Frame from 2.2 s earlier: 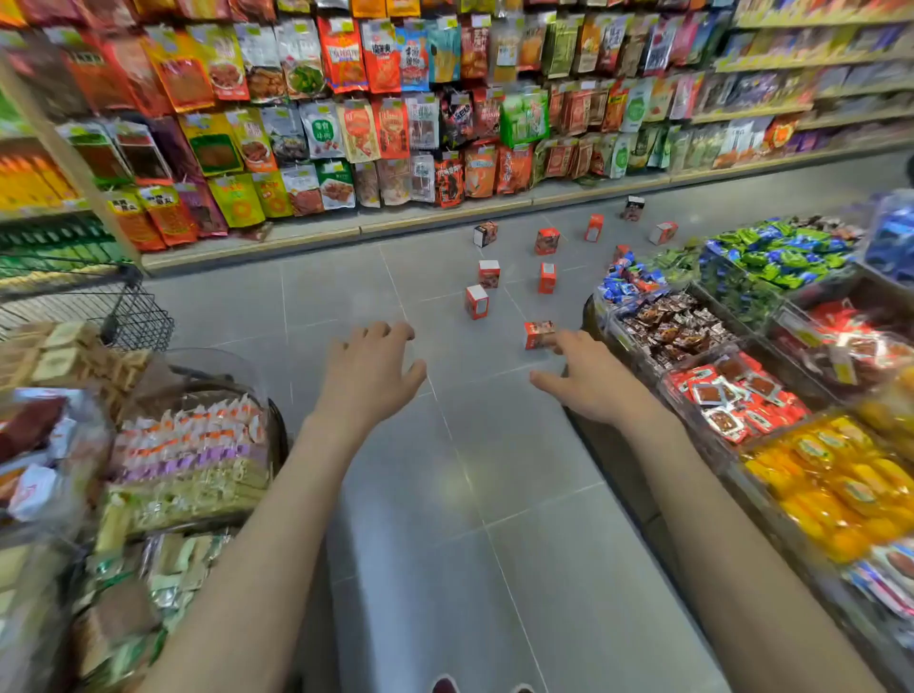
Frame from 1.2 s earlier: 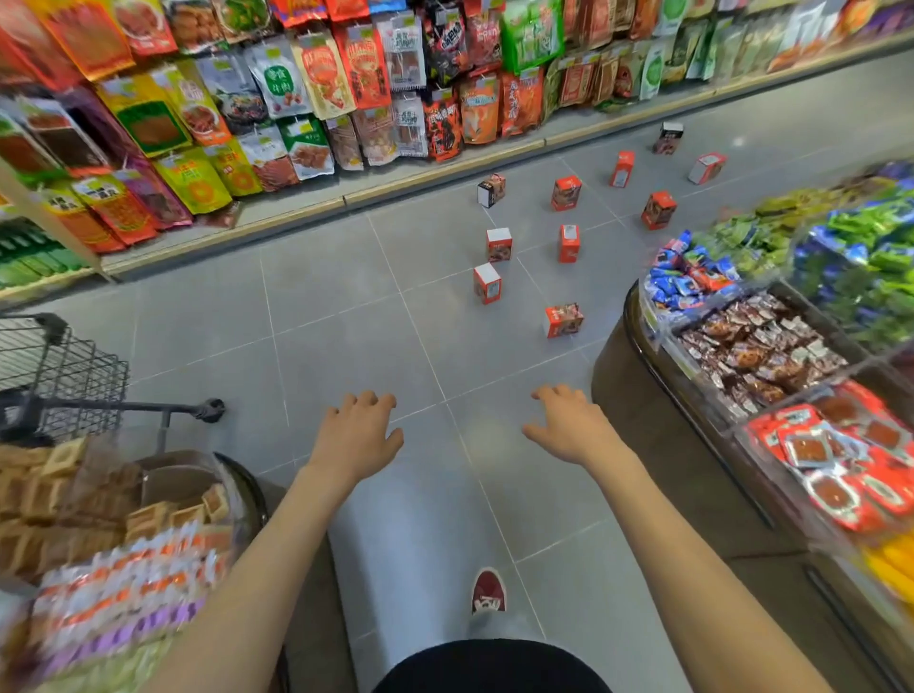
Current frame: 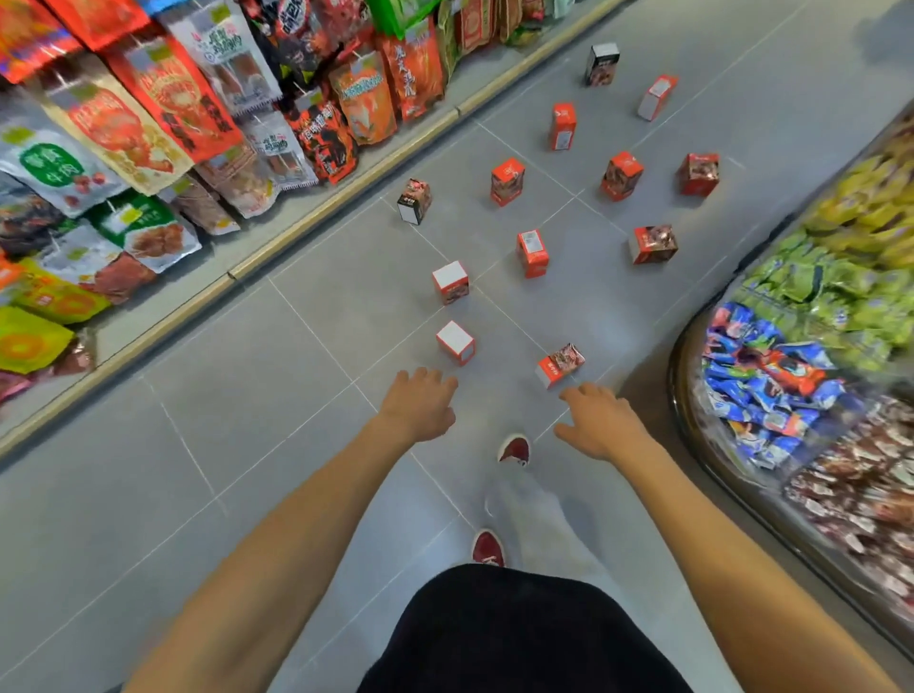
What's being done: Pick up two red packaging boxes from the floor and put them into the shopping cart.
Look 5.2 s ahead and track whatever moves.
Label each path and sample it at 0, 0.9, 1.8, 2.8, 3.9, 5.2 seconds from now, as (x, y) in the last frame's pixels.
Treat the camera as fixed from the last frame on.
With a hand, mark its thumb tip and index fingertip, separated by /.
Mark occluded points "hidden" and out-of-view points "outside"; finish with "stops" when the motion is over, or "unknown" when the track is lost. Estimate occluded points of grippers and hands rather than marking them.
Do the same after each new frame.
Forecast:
red snack box: (456, 343) (456, 343) (463, 350) (463, 307) (219, 298) outside
red snack box: (560, 366) (560, 366) (562, 365) (530, 329) (323, 233) outside
left hand: (447, 405)/(445, 387) (470, 311)/(474, 302) (451, 361)/(468, 336) (472, 310)/(454, 294) (183, 309)/(202, 317) outside
right hand: (557, 425)/(564, 394) (555, 333)/(571, 334) (551, 352)/(573, 377) (518, 327)/(544, 330) (305, 240)/(328, 202) outside

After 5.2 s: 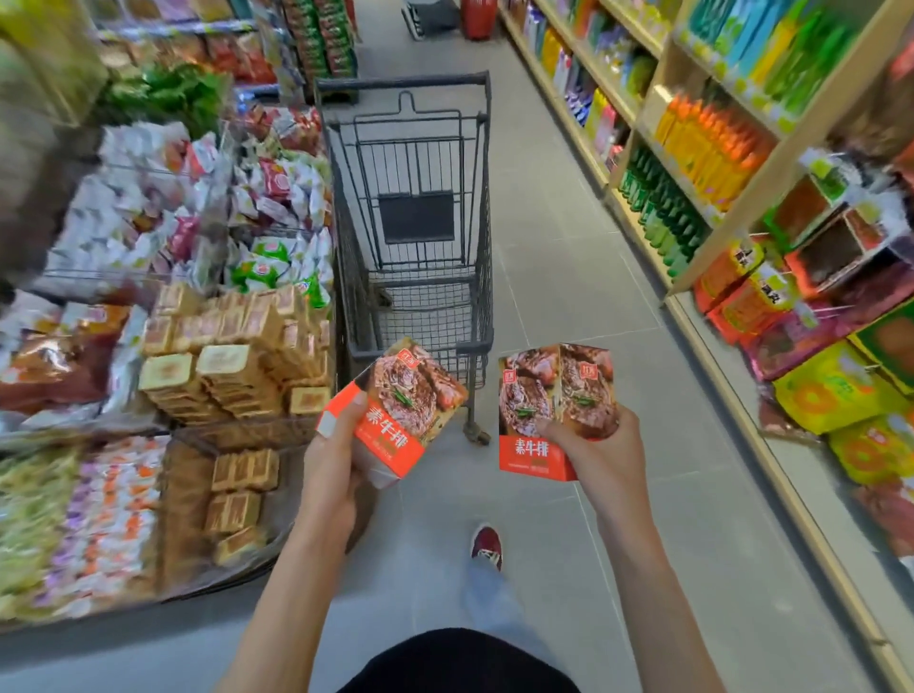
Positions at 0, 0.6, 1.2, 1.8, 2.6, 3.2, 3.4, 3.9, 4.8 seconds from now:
red snack box: (396, 412) (393, 316) (378, 257) (384, 258) (383, 280) (382, 280) (385, 269) (374, 264) (374, 264)
red snack box: (556, 409) (524, 270) (462, 196) (452, 192) (442, 217) (443, 214) (442, 207) (418, 200) (414, 220)
left hand: (367, 401)/(369, 405) (386, 277)/(377, 291) (382, 207)/(356, 227) (400, 212)/(360, 224) (397, 246)/(364, 250) (395, 248)/(363, 250) (385, 231)/(370, 238) (387, 178)/(392, 212) (419, 202)/(390, 207)
right hand: (534, 428)/(587, 403) (509, 278)/(546, 264) (446, 197)/(483, 192) (435, 192)/(467, 183) (429, 218)/(454, 208) (430, 215)/(456, 204) (431, 212)/(458, 197) (421, 223)/(429, 178) (470, 203)/(487, 186)

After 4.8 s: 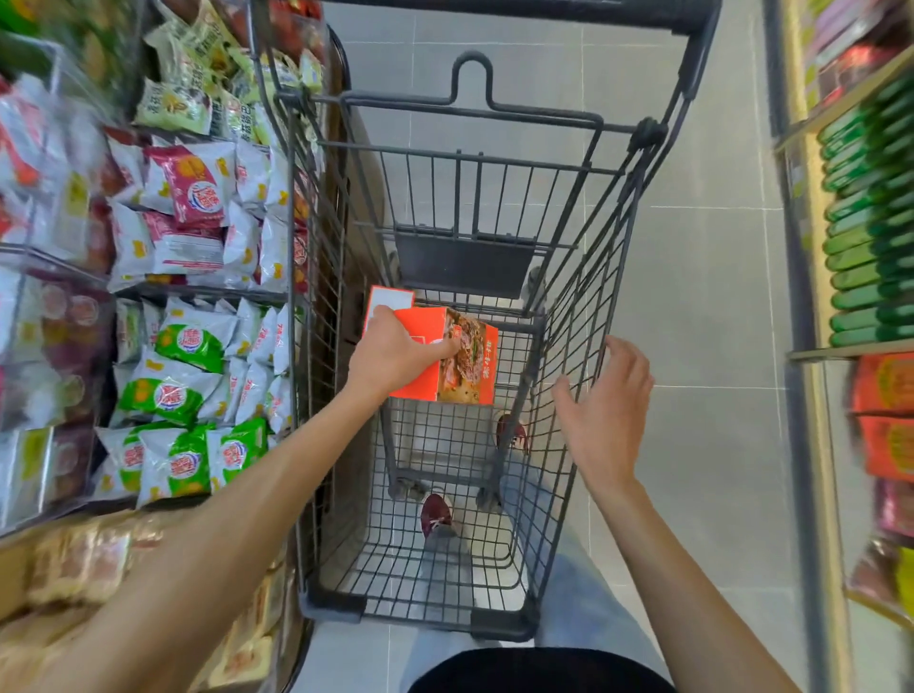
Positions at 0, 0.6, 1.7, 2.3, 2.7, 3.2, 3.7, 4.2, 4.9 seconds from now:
red snack box: (446, 356) (443, 329) (442, 316) (425, 335) (425, 335) (425, 335) hidden hidden hidden
left hand: (461, 342)/(403, 323) (472, 316)/(419, 304) (462, 328)/(424, 314) (420, 394)/(407, 373) (631, 560)/(634, 521) outside outside outside outside
right hand: (563, 375)/(610, 339) (578, 369)/(569, 375) (584, 353)/(576, 375) (534, 444)/(574, 422) (719, 668)/(763, 618) outside outside outside outside

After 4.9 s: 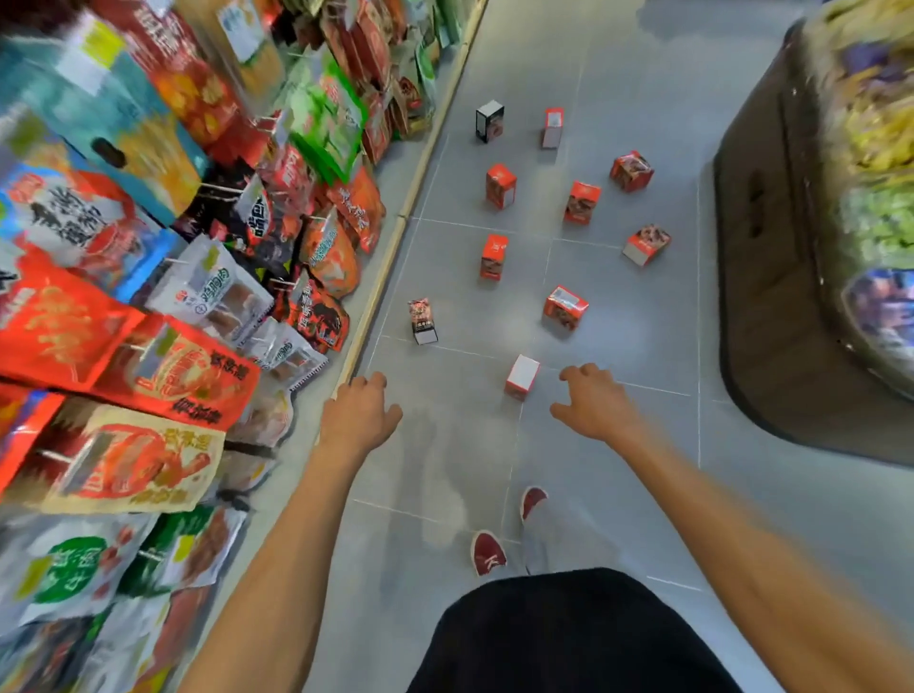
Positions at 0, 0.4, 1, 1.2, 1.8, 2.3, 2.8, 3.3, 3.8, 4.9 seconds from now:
red snack box: (521, 377) (521, 377) (521, 377) (521, 377) (520, 373) (524, 376) (518, 365) (514, 326) (573, 240) outside
black snack box: (423, 320) (423, 320) (423, 320) (423, 320) (419, 322) (422, 322) (426, 324) (430, 299) (492, 224) (904, 334)
left hand: (395, 405)/(378, 386) (422, 311)/(409, 302) (431, 287)/(421, 286) (431, 297)/(424, 295) (427, 314)/(407, 313) (438, 316)/(412, 313) (439, 316)/(415, 314) (440, 282)/(414, 278) (505, 199)/(484, 186) outside
right hand: (552, 406)/(566, 377) (536, 341)/(553, 330) (527, 324)/(547, 330) (515, 340)/(535, 349) (509, 355)/(532, 372) (515, 361)/(539, 375) (506, 350)/(531, 362) (502, 306)/(535, 317) (557, 208)/(605, 227) outside

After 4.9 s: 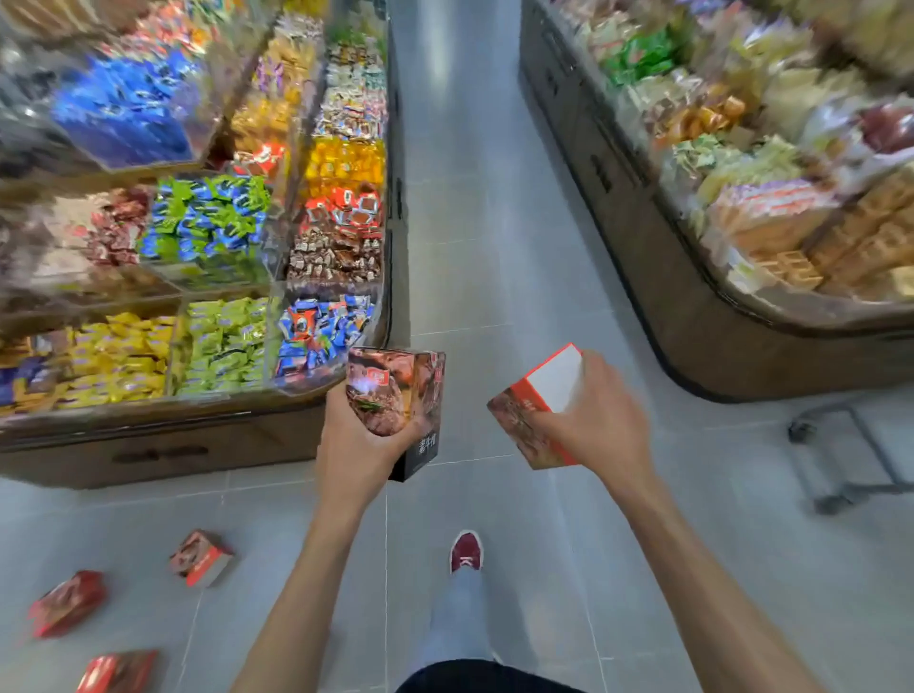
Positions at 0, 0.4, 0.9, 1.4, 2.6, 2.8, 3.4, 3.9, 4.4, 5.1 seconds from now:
red snack box: (540, 409) (673, 378) (807, 395) outside outside outside outside outside outside outside
black snack box: (397, 409) (547, 315) (704, 279) outside outside outside outside outside outside outside
left hand: (432, 423)/(368, 383) (569, 344)/(524, 302) (709, 321)/(682, 276) outside outside outside outside outside outside outside
right hand: (528, 407)/(571, 364) (663, 368)/(715, 354) (800, 387)/(871, 394) outside outside outside outside outside outside outside

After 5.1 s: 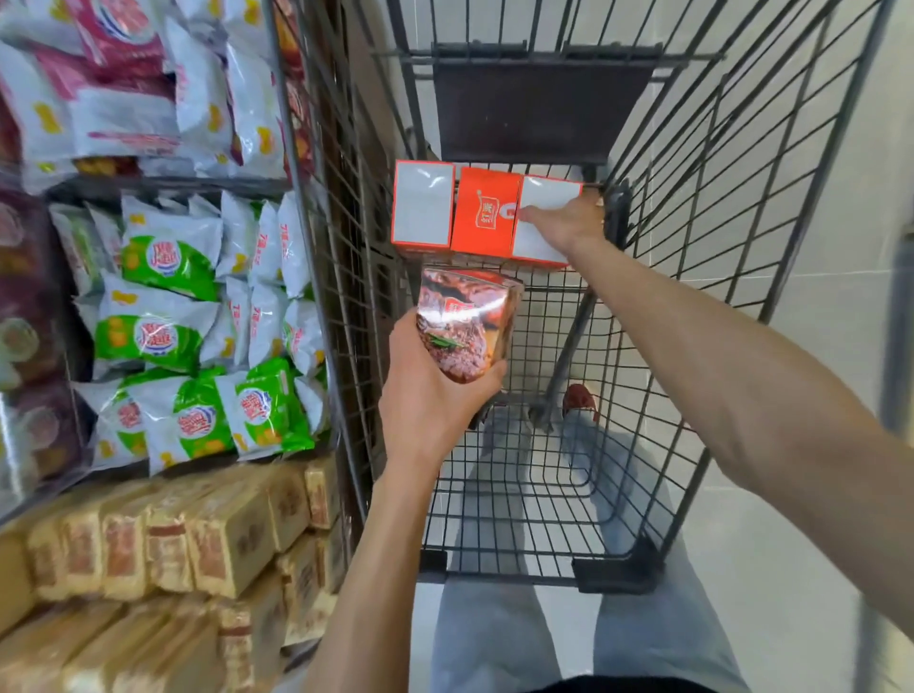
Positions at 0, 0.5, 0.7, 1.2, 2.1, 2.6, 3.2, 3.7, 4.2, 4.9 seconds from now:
black snack box: (467, 324) (510, 336) (552, 357) (605, 414) (665, 296) (677, 206) (627, 211) (609, 209) (609, 211) (646, 265)
left hand: (508, 361)/(431, 302) (547, 380)/(465, 288) (561, 420)/(511, 294) (568, 480)/(580, 338) (337, 253)/(293, 225) (341, 253)/(338, 244) (341, 257)/(337, 248) (340, 257)/(337, 252) (343, 262)/(337, 255) (395, 295)/(342, 214)
right hand: (511, 208)/(581, 199) (548, 234)/(573, 210) (605, 334)/(579, 237) (644, 463)/(614, 326) (617, 298)/(715, 256) (627, 207)/(735, 174) (586, 212)/(669, 207) (574, 216)/(638, 206) (598, 231)/(639, 215) (767, 318)/(835, 265)

